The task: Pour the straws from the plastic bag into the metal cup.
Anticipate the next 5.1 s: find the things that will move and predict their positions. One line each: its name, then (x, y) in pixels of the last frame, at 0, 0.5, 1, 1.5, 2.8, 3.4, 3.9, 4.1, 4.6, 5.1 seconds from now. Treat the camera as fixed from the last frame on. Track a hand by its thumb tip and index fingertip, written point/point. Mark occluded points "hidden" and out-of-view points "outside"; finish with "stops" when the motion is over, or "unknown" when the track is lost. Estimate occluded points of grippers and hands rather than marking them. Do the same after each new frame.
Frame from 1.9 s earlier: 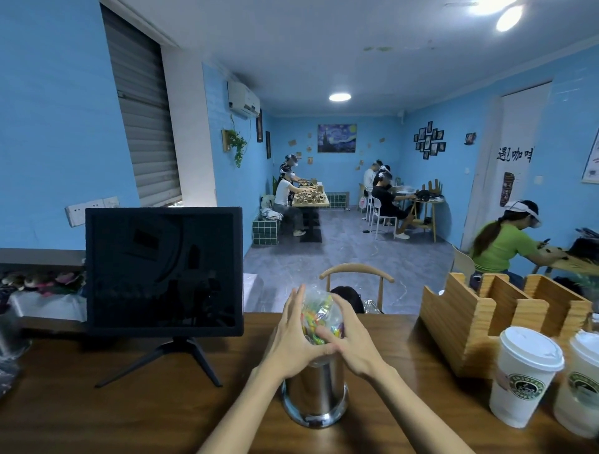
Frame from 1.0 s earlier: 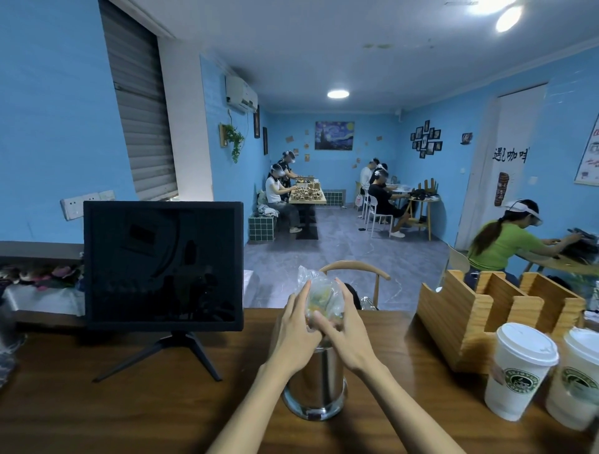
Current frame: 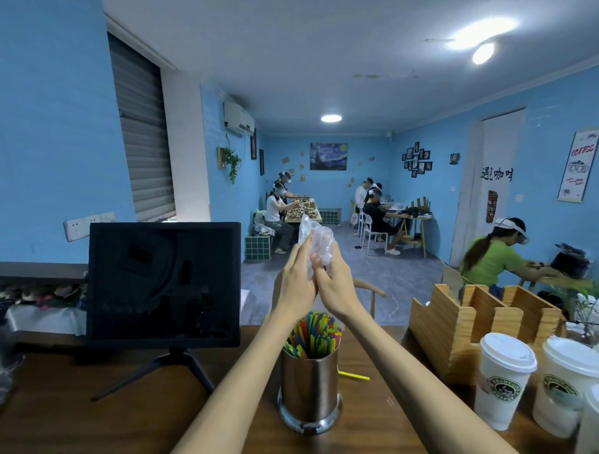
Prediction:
clear plastic bag: (317, 245) (315, 251) (314, 226) (315, 256) (309, 247) (314, 240) (313, 264) (314, 263) (308, 251) (308, 250)
few red and blue straws: hidden hidden hidden hidden (320, 307) (327, 300) (333, 298) (334, 300) (316, 285) (311, 293)
left hand: (315, 264)/(311, 231) (312, 272)/(309, 237) (303, 226)/(306, 206) (302, 241)/(303, 227) (291, 229)/(287, 218) (300, 223)/(293, 201) (316, 253)/(317, 240) (319, 280)/(311, 244) (294, 247)/(296, 238) (299, 244)/(295, 239)
right hand: (313, 253)/(314, 234) (310, 259)/(313, 240) (307, 230)/(306, 220) (319, 249)/(315, 240) (315, 311)/(312, 325) (315, 306)/(317, 305) (324, 291)/(316, 308) (323, 293)/(314, 304) (318, 306)/(314, 312) (313, 311)/(312, 318)

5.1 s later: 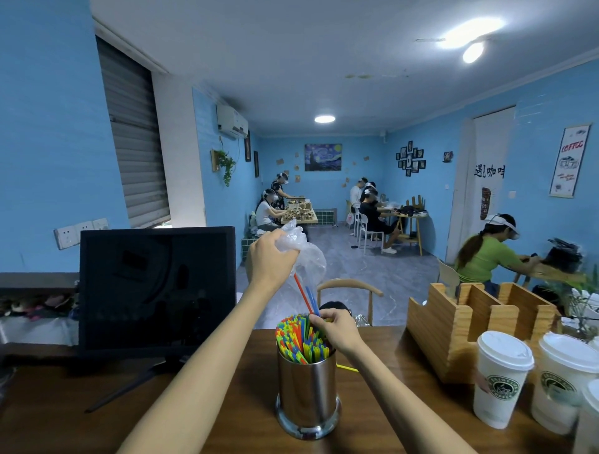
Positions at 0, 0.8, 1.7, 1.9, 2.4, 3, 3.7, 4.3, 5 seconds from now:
clear plastic bag: (303, 254) (315, 268) (335, 269) (334, 272) (331, 277) (334, 277) (325, 278) (326, 308) (326, 311)
few red and blue straws: (307, 296) (309, 306) (317, 309) (316, 303) (305, 296) (301, 292) (307, 293) (306, 296) (303, 297)
left hand: (293, 248)/(289, 243) (317, 255)/(300, 243) (314, 260)/(287, 219) (320, 300)/(279, 260) (321, 299)/(307, 278) (309, 294)/(301, 288) (316, 299)/(317, 294) (315, 296)/(314, 294) (311, 297)/(307, 299)
right hand: (310, 315)/(309, 322) (320, 293)/(304, 302) (332, 293)/(327, 295) (335, 294)/(329, 294) (335, 292)/(323, 292) (340, 296)/(329, 294) (314, 316)/(325, 272) (325, 305)/(329, 305) (330, 310)/(332, 313)

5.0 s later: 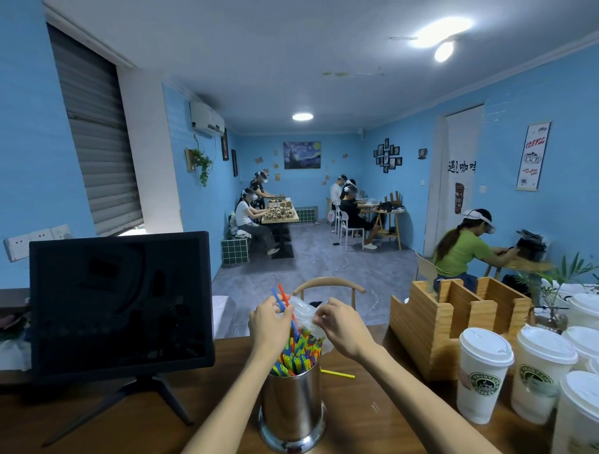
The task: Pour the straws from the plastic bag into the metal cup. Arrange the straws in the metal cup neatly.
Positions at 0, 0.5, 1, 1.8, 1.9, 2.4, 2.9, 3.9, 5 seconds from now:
clear plastic bag: (308, 318) (338, 313) (357, 322) (414, 401) (413, 401) (419, 403) stops
large bunch of colorful straws: (298, 355) (298, 355) (298, 355) (298, 355) (298, 355) (298, 355) (283, 346) (281, 371) (271, 381)
metal cup: (293, 407) (293, 407) (293, 407) (293, 407) (293, 407) (293, 396) (289, 401) (289, 434) (289, 446)
yellow straw: (338, 374) (338, 374) (338, 374) (338, 374) (338, 374) (326, 371) (331, 351) (279, 340) hidden
left hand: (291, 303)/(288, 306) (292, 312)/(291, 310) (311, 316)/(293, 291) (357, 399)/(357, 380) (352, 409)/(351, 391) (310, 398)/(280, 371) (306, 378)/(249, 342) (303, 412)/(255, 331) (268, 347)/(269, 330)
right hand: (313, 316)/(315, 318) (349, 306)/(350, 310) (368, 318)/(370, 318) (409, 428)/(419, 406) (405, 420)/(419, 409) (328, 373)/(334, 361) (339, 354)/(346, 365) (271, 334)/(278, 330) (282, 351)/(278, 334)

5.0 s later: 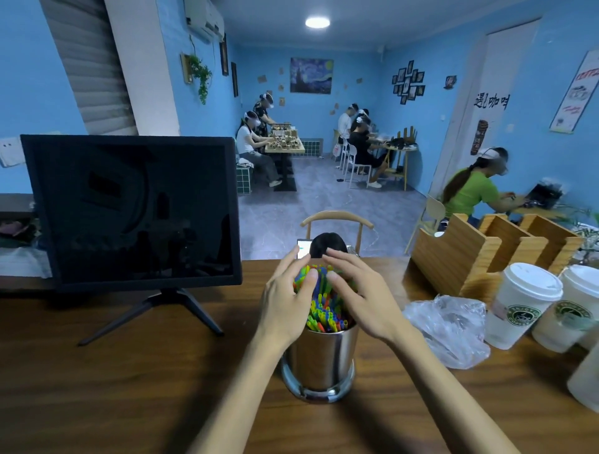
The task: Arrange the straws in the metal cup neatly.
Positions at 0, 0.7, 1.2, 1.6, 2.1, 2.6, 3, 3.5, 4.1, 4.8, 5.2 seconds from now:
large bunch of colorful straws: (321, 301) (331, 299) (332, 296) (333, 290) (331, 289) (336, 291) (338, 293) (334, 294) (336, 308) (334, 306) (334, 312)
left hand: (312, 268)/(310, 251) (324, 280)/(323, 257) (344, 308)/(336, 286) (333, 309)/(330, 300) (323, 307)/(326, 291) (325, 299)/(327, 297) (330, 306)/(326, 300) (333, 312)/(331, 297) (333, 291)/(330, 285) (334, 261)/(333, 246) (330, 269)/(333, 258)
right hand: (329, 273)/(321, 256) (352, 274)/(340, 259) (352, 296)/(344, 268) (348, 314)/(344, 301) (337, 306)/(337, 297) (332, 308)/(341, 299) (337, 309)/(339, 297) (336, 312)/(337, 301) (330, 297)/(343, 284) (332, 275)/(335, 257) (326, 280)/(343, 261)

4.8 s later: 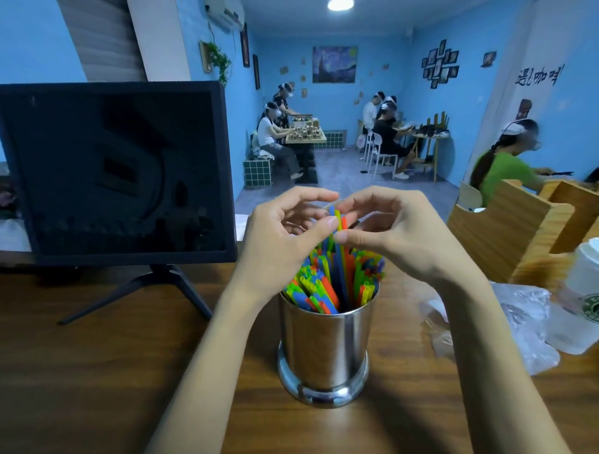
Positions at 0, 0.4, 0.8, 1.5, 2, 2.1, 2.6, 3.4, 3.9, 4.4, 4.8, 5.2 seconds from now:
large bunch of colorful straws: (332, 276) (330, 284) (327, 283) (327, 265) (327, 265) (327, 265) (333, 271) (331, 276) (329, 270) stops
red straw: (345, 243) (336, 254) (330, 254) (304, 223) (311, 208) (363, 201) (390, 185) hidden hidden hidden hidden hidden
yellow straw: hidden hidden hidden hidden hidden hidden hidden hidden (320, 244) (320, 191) (358, 187) (377, 206)
left hand: (336, 221)/(336, 200) (331, 230)/(335, 215) (323, 235)/(327, 230) (257, 173)/(261, 170) (293, 206)/(275, 197) (303, 223)/(293, 207) (325, 238)/(331, 233) (342, 275)/(336, 266) (311, 209)/(312, 212) (232, 170)/(241, 170) (270, 191)/(276, 198) (332, 261)/(328, 254)
right hand: (334, 239)/(339, 217) (325, 245)/(349, 221) (320, 251)/(341, 230) (329, 257)/(331, 247) (369, 200)/(366, 208) (376, 196)/(372, 200) (398, 162)/(409, 129) (329, 224)/(336, 256) (325, 214)/(320, 235) (350, 205)/(342, 200) (397, 181)/(385, 183) (381, 174)/(382, 143)

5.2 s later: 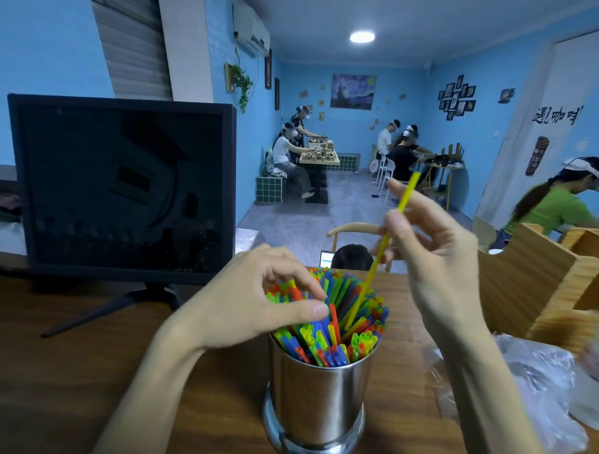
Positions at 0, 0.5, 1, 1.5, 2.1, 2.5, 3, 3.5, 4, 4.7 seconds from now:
large bunch of colorful straws: (328, 318) (327, 327) (325, 325) (317, 331) stops
small bunch of red, blue and yellow straws: hidden hidden (331, 305) (312, 272) (324, 272) stops
left hand: (328, 309)/(325, 297) (337, 324)/(341, 306) (330, 283)/(327, 284) (298, 225)/(305, 230) (329, 259)/(322, 222) (327, 257)/(319, 226) (326, 244)/(310, 229) (326, 246)/(319, 224) (325, 249)/(318, 229) (329, 242)/(323, 206)
right hand: (389, 215)/(392, 181) (321, 286)/(321, 295) (334, 273)/(315, 278) (311, 284)/(308, 280) (314, 288)/(317, 281) (318, 295)/(317, 291) (314, 294)/(320, 298) (316, 291)/(325, 298) (319, 287)/(322, 295) (319, 285)/(319, 291)

